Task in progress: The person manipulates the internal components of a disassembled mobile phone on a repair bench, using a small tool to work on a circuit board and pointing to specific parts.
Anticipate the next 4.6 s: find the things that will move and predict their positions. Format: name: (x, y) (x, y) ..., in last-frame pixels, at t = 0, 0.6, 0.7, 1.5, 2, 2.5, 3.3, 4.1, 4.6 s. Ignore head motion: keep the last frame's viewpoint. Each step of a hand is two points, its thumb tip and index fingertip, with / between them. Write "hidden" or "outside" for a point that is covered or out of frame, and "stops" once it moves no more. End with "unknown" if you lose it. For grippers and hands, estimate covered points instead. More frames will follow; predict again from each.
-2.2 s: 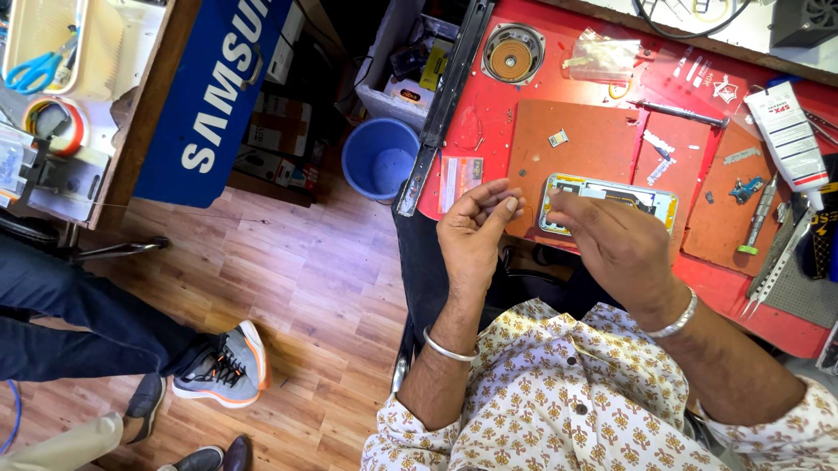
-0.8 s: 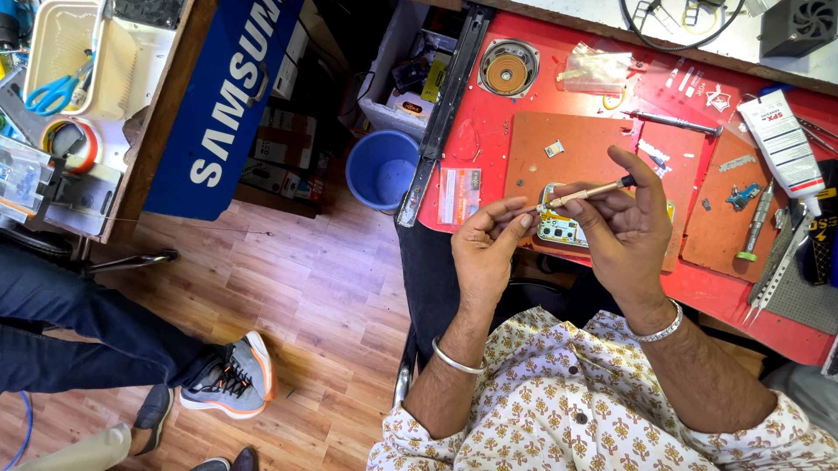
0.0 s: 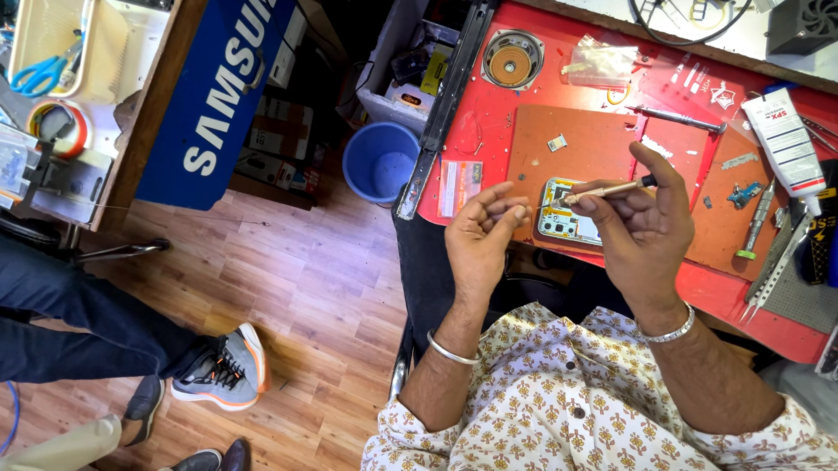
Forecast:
gold precision screwdriver with black cap: (609, 190) (575, 220) (573, 220) hidden hidden hidden hidden (611, 221) (606, 231)
left hand: (517, 209)/(508, 184) (495, 199)/(495, 185) (495, 200)/(495, 186) (486, 200)/(495, 184) (525, 259)/(528, 228) (524, 255)/(529, 224) (521, 245)/(527, 226) (528, 217)/(544, 206) (530, 217)/(545, 205)
right hand: (588, 198)/(635, 146) (566, 229)/(581, 176) (566, 229)/(581, 176) (559, 244)/(543, 211) (547, 252)/(543, 210) (545, 228)/(554, 191) (565, 234)/(545, 205) (609, 225)/(640, 178) (601, 238)/(622, 198)

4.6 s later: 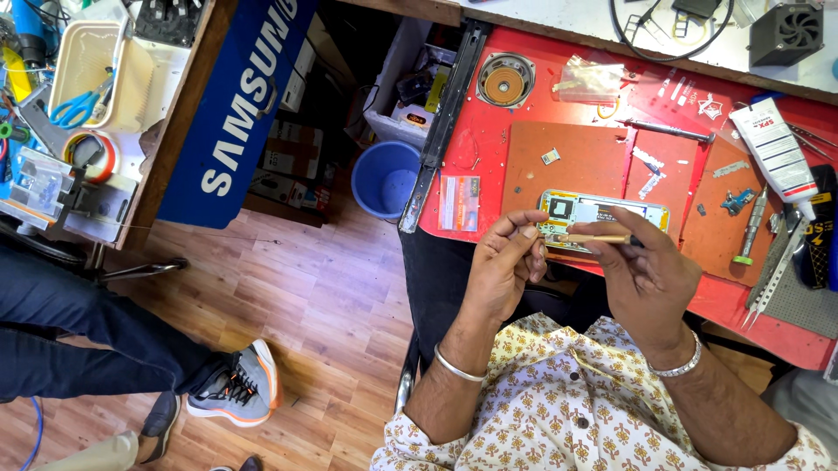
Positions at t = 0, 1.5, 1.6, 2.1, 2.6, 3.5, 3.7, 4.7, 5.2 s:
gold precision screwdriver with black cap: (600, 238) (720, 207) (712, 207) (698, 205) (701, 204) (702, 205) (704, 205) (670, 224) (668, 221)
left hand: (529, 227)/(543, 216) (507, 222)/(505, 210) (504, 219)/(500, 206) (479, 181)/(475, 161) (498, 136)/(495, 121) (495, 125)/(492, 123) (497, 123)/(487, 122) (568, 228)/(578, 213) (568, 225)/(578, 212)
right hand: (596, 245)/(613, 206) (712, 205)/(752, 165) (705, 205)/(738, 168) (697, 204)/(704, 171) (700, 208)/(715, 165) (687, 214)/(714, 174) (694, 202)/(710, 178) (651, 224)/(702, 187) (649, 219)/(695, 194)

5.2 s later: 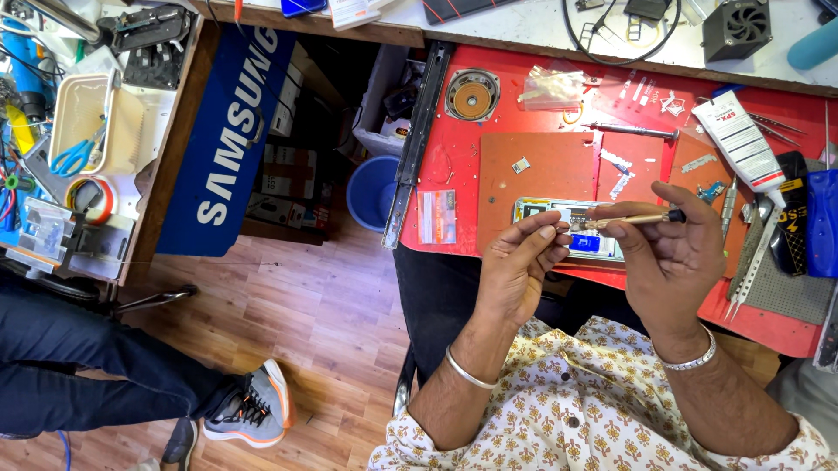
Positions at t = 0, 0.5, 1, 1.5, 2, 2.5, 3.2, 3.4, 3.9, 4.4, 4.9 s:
gold precision screwdriver with black cap: (634, 220) (636, 226) (638, 229) (640, 229) (639, 226) (640, 219) (672, 206) (705, 205) (682, 218) (670, 217) (674, 213)
left hand: (544, 229)/(554, 215) (547, 231)/(560, 231) (544, 231)/(562, 233) (550, 237)/(563, 231) (556, 239)/(566, 234) (560, 244)/(565, 234) (508, 227)/(495, 201) (484, 221)/(474, 203) (478, 222)/(468, 205) (457, 163)/(451, 148) (470, 146)/(464, 146)
right hand: (616, 219)/(655, 191) (617, 226)/(654, 194) (620, 228)/(656, 201) (623, 229)/(662, 202) (622, 228)/(662, 191) (623, 222)/(662, 183) (659, 205)/(707, 163) (692, 206)/(746, 154) (665, 220)/(698, 174) (656, 220)/(678, 185) (666, 204)/(677, 183)

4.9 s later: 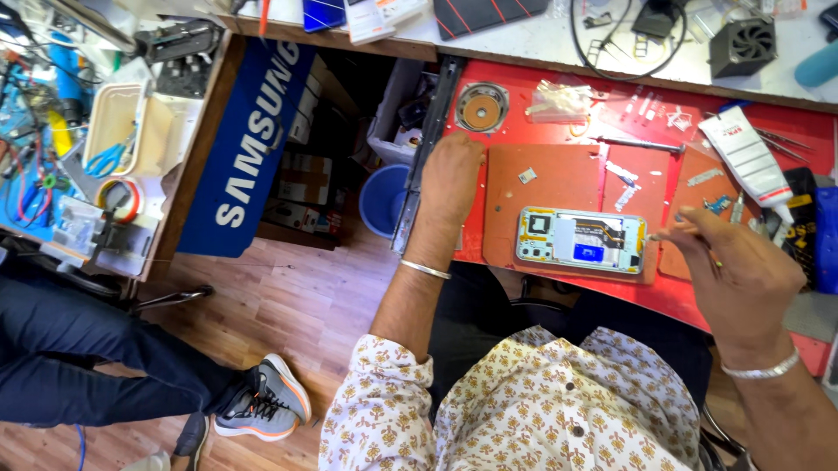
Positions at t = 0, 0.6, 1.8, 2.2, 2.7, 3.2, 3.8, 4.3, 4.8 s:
gold precision screwdriver with black cap: (678, 232) (674, 234) (678, 239) (722, 247) (703, 247) (708, 248) (701, 250) (679, 250) (683, 252)
left hand: (480, 160)/(475, 160) (472, 159)/(476, 152) (608, 256)/(611, 244) (613, 257)/(618, 244) (618, 262)/(622, 248) (602, 268)/(605, 256) (588, 268)/(592, 256) (593, 274)/(597, 262) (594, 275)/(598, 263)
right hand: (671, 222)/(681, 202) (662, 227)/(676, 207) (676, 237)/(688, 207) (702, 250)/(774, 209) (676, 256)/(735, 207) (688, 254)/(745, 208) (684, 254)/(736, 209) (677, 255)/(691, 218) (672, 254)/(688, 224)

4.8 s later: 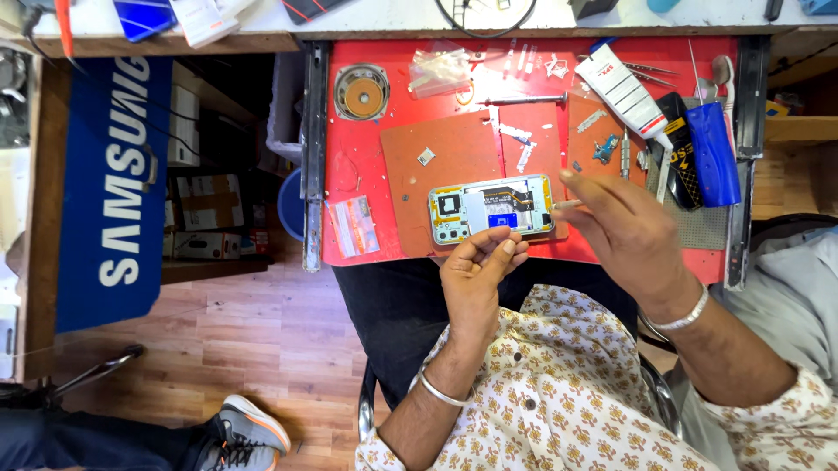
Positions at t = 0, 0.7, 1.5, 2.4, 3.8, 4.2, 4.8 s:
gold precision screwdriver with black cap: (574, 204) (565, 206) hidden (573, 223) (583, 220) stops
left hand: (507, 243)/(508, 230) (512, 245)/(514, 232) (511, 246)/(514, 232) (515, 246)/(516, 230) (526, 253)/(519, 234) (526, 252)/(526, 239) (526, 252)/(528, 241)
right hand: (565, 207)/(571, 177) (570, 211)/(563, 169) (574, 201)/(566, 174) (564, 230)/(586, 175) (575, 226)/(603, 175) stops

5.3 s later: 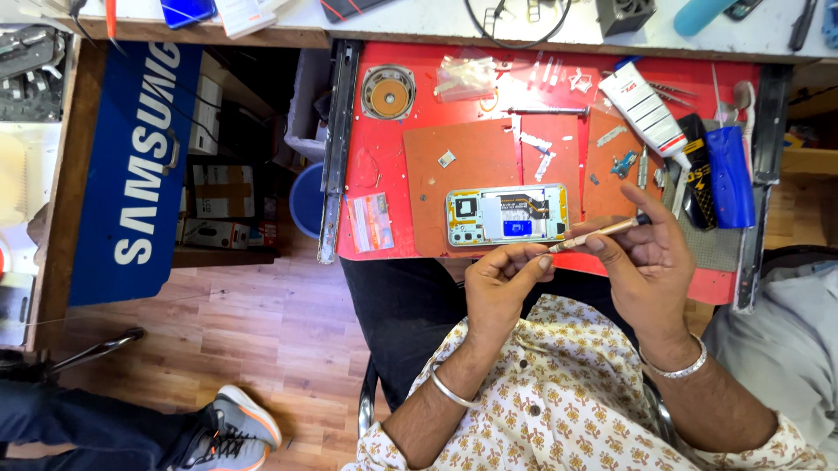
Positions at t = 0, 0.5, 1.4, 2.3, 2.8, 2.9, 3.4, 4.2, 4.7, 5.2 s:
gold precision screwdriver with black cap: (601, 233) (612, 233) (598, 256) (622, 230) (588, 231) (586, 232) (570, 237) stops
left hand: (541, 259)/(543, 249) (530, 253)/(539, 247) (522, 249)/(535, 251) (512, 244)/(523, 240) (506, 244)/(518, 239) (503, 244)/(517, 240) (510, 249)/(524, 260) (546, 287)/(530, 290) stops
right hand: (594, 237)/(626, 184) (602, 236)/(639, 184) (592, 260)/(620, 238) (616, 230)/(661, 191) (583, 234)/(596, 195) (581, 234)/(591, 196) (578, 235)/(564, 209) (580, 245)/(577, 219) (584, 233)/(580, 206) (570, 243)/(576, 202)

